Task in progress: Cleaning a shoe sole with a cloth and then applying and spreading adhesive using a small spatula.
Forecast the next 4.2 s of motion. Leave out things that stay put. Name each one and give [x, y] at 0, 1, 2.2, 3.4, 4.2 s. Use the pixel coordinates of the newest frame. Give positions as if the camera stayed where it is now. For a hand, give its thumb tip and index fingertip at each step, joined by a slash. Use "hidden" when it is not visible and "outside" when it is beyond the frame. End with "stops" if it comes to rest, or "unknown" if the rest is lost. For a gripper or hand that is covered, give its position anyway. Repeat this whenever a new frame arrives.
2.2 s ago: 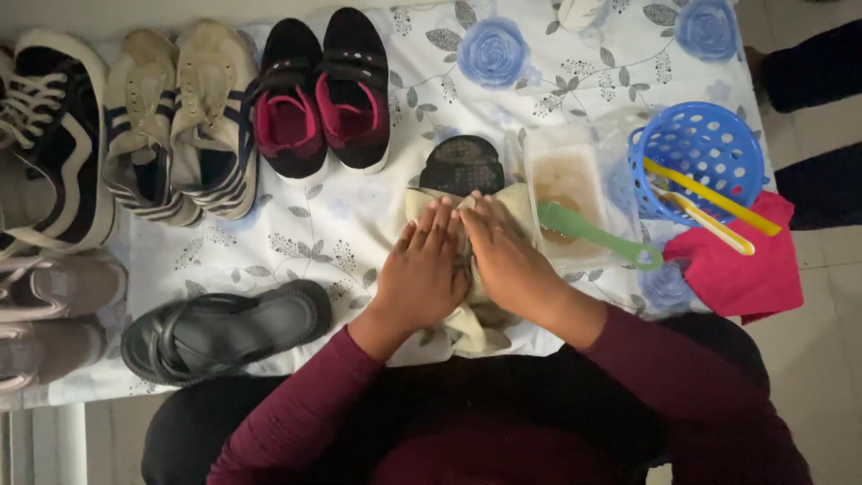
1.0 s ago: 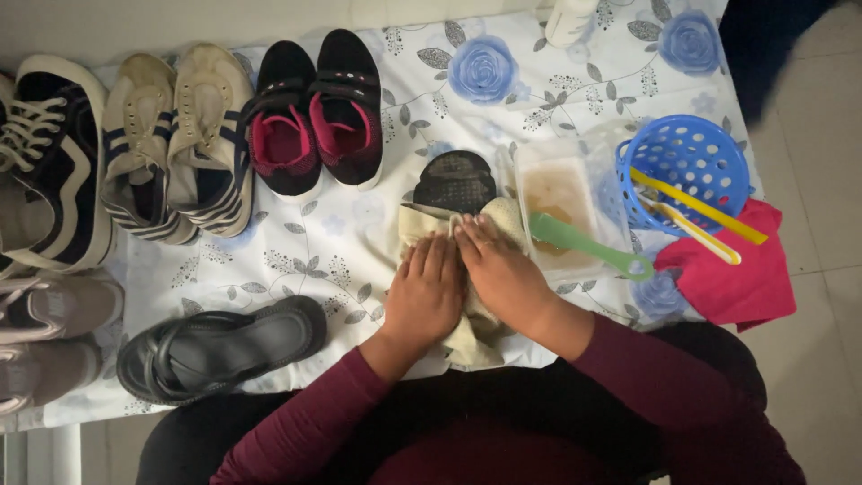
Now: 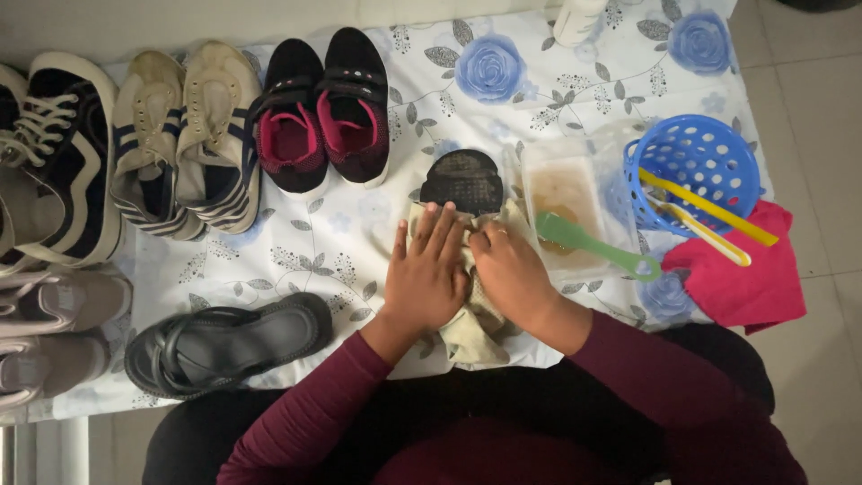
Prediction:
beige cloth: [470, 286] [469, 276] [466, 278] [463, 272] [467, 264]
left hand: [458, 268]/[460, 217] [463, 267]/[456, 249] [464, 353]/[459, 271] [462, 334]/[454, 237] [478, 333]/[456, 262]
right hand: [480, 248]/[476, 241] [475, 256]/[466, 247] [457, 349]/[467, 284] [478, 288]/[468, 249] [489, 290]/[455, 257]

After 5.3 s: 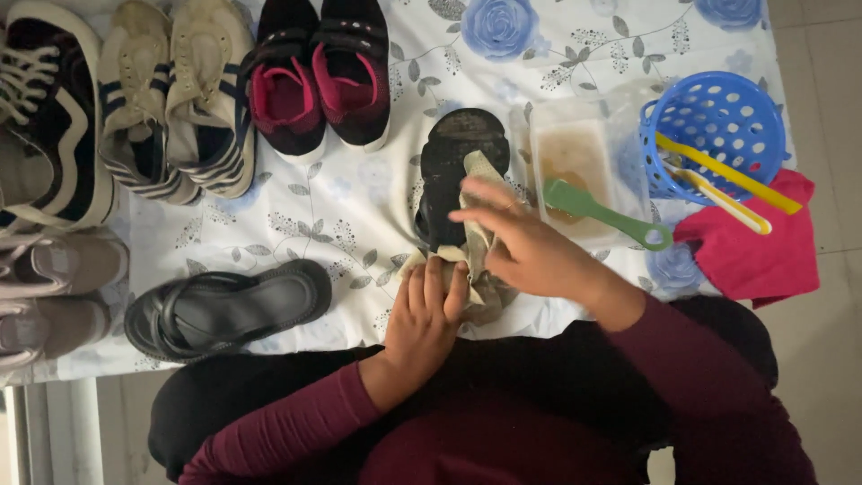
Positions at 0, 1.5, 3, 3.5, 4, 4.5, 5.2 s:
beige cloth: [471, 256] [459, 252] [400, 216] [376, 244] [377, 245] [348, 248] [348, 248]
green scrub brush: [603, 214] [603, 214] [603, 214] [603, 214] [603, 214] [592, 221] [578, 240]
left hand: [447, 288]/[464, 256] [454, 286]/[464, 259] [378, 245]/[378, 190] [357, 236]/[376, 202] [387, 258]/[407, 243] [488, 303]/[501, 246] [542, 286]/[544, 224]
right hand: [494, 253]/[451, 214] [459, 231]/[471, 193] [432, 282]/[433, 191] [434, 312]/[401, 239] [436, 320]/[401, 258] [590, 249]/[570, 214] [594, 262]/[569, 222]

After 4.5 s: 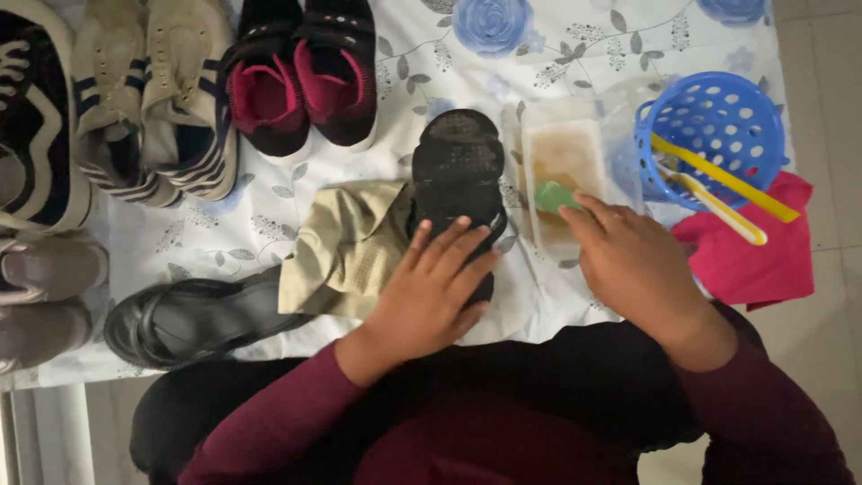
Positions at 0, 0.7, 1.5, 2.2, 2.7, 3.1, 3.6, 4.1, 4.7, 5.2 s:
green scrub brush: [590, 218] [585, 236] [597, 246] [581, 245] [583, 232] [520, 218] [475, 198] [512, 193] [489, 194] [504, 202]
left hand: [485, 305]/[497, 248] [540, 285]/[541, 224] [538, 288]/[536, 223] [537, 290]/[536, 222] [529, 302]/[526, 229] [470, 327]/[471, 249] [473, 331]/[465, 251] [475, 324]/[466, 247] stops
right hand: [589, 247]/[568, 212] [593, 260]/[567, 220] [607, 270]/[591, 223] [594, 290]/[580, 223] [614, 276]/[582, 211] [534, 236]/[507, 202] [478, 205]/[467, 193] [517, 197]/[523, 199] [506, 199]/[481, 200] [513, 208]/[505, 206]

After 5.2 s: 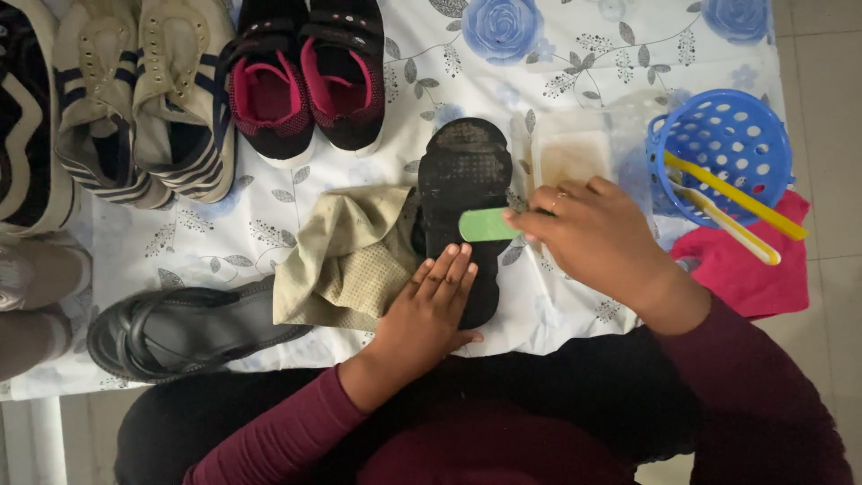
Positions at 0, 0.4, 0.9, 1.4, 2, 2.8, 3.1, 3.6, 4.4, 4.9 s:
green scrub brush: [524, 222] [502, 195] [479, 207] [479, 200] [480, 210] [491, 197] [493, 212] [482, 205] [502, 202] [493, 204]
right hand: [529, 228]/[520, 224] [527, 208]/[485, 176] [498, 215]/[460, 186] [502, 214]/[462, 182] [500, 215]/[459, 196] [511, 207]/[462, 182] [511, 220]/[466, 195] [500, 221]/[455, 190] [519, 213]/[476, 190] [509, 214]/[466, 191]

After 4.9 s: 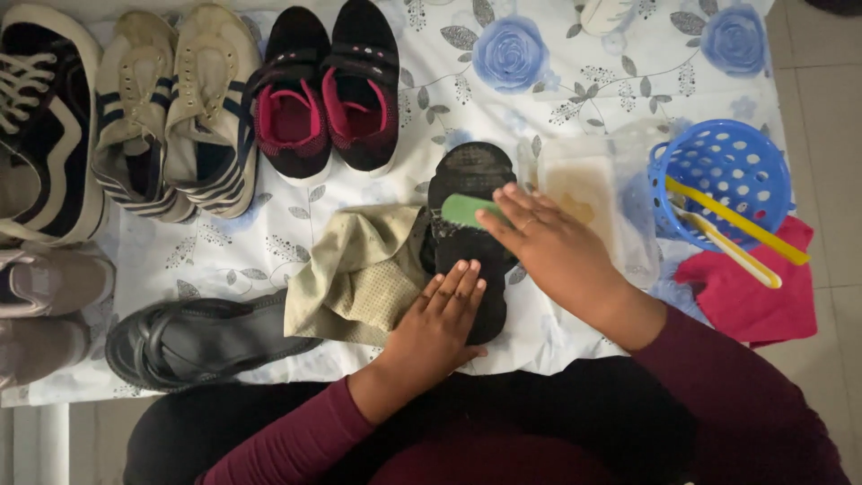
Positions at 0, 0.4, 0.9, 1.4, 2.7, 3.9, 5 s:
green scrub brush: [502, 220] [515, 220] [519, 234] [529, 243] [557, 239] [549, 273] [500, 239]
right hand: [518, 229]/[476, 207] [526, 243]/[497, 207] [532, 263]/[504, 220] [546, 270]/[517, 228] [561, 259]/[539, 224] [552, 285]/[534, 258] [507, 245]/[475, 231]

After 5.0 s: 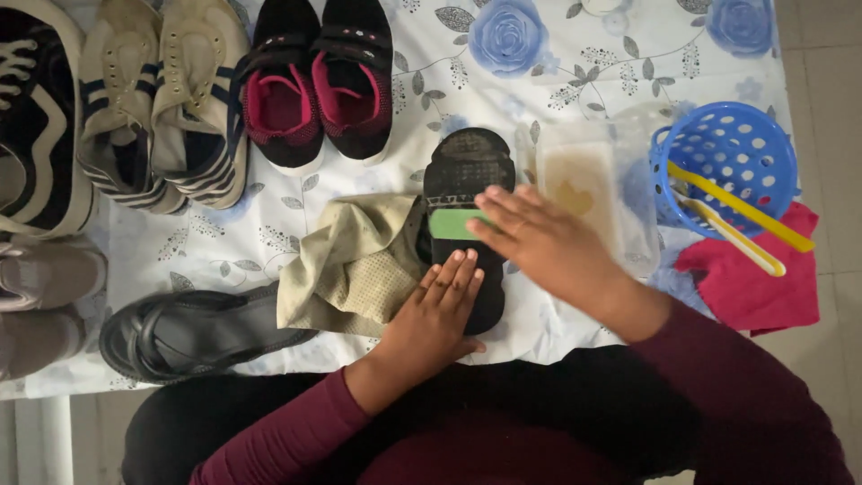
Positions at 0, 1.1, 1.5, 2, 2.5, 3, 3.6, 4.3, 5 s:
green scrub brush: [494, 226] [512, 215] [467, 212] [498, 206] [532, 207] [529, 252] [530, 232] [529, 236] [486, 226]
right hand: [501, 232]/[468, 219] [535, 221]/[491, 202] [479, 215]/[441, 200] [520, 227]/[470, 197] [561, 225]/[511, 192] [546, 278]/[520, 235] [540, 255]/[520, 213] [545, 242]/[507, 219] [512, 229]/[450, 225]

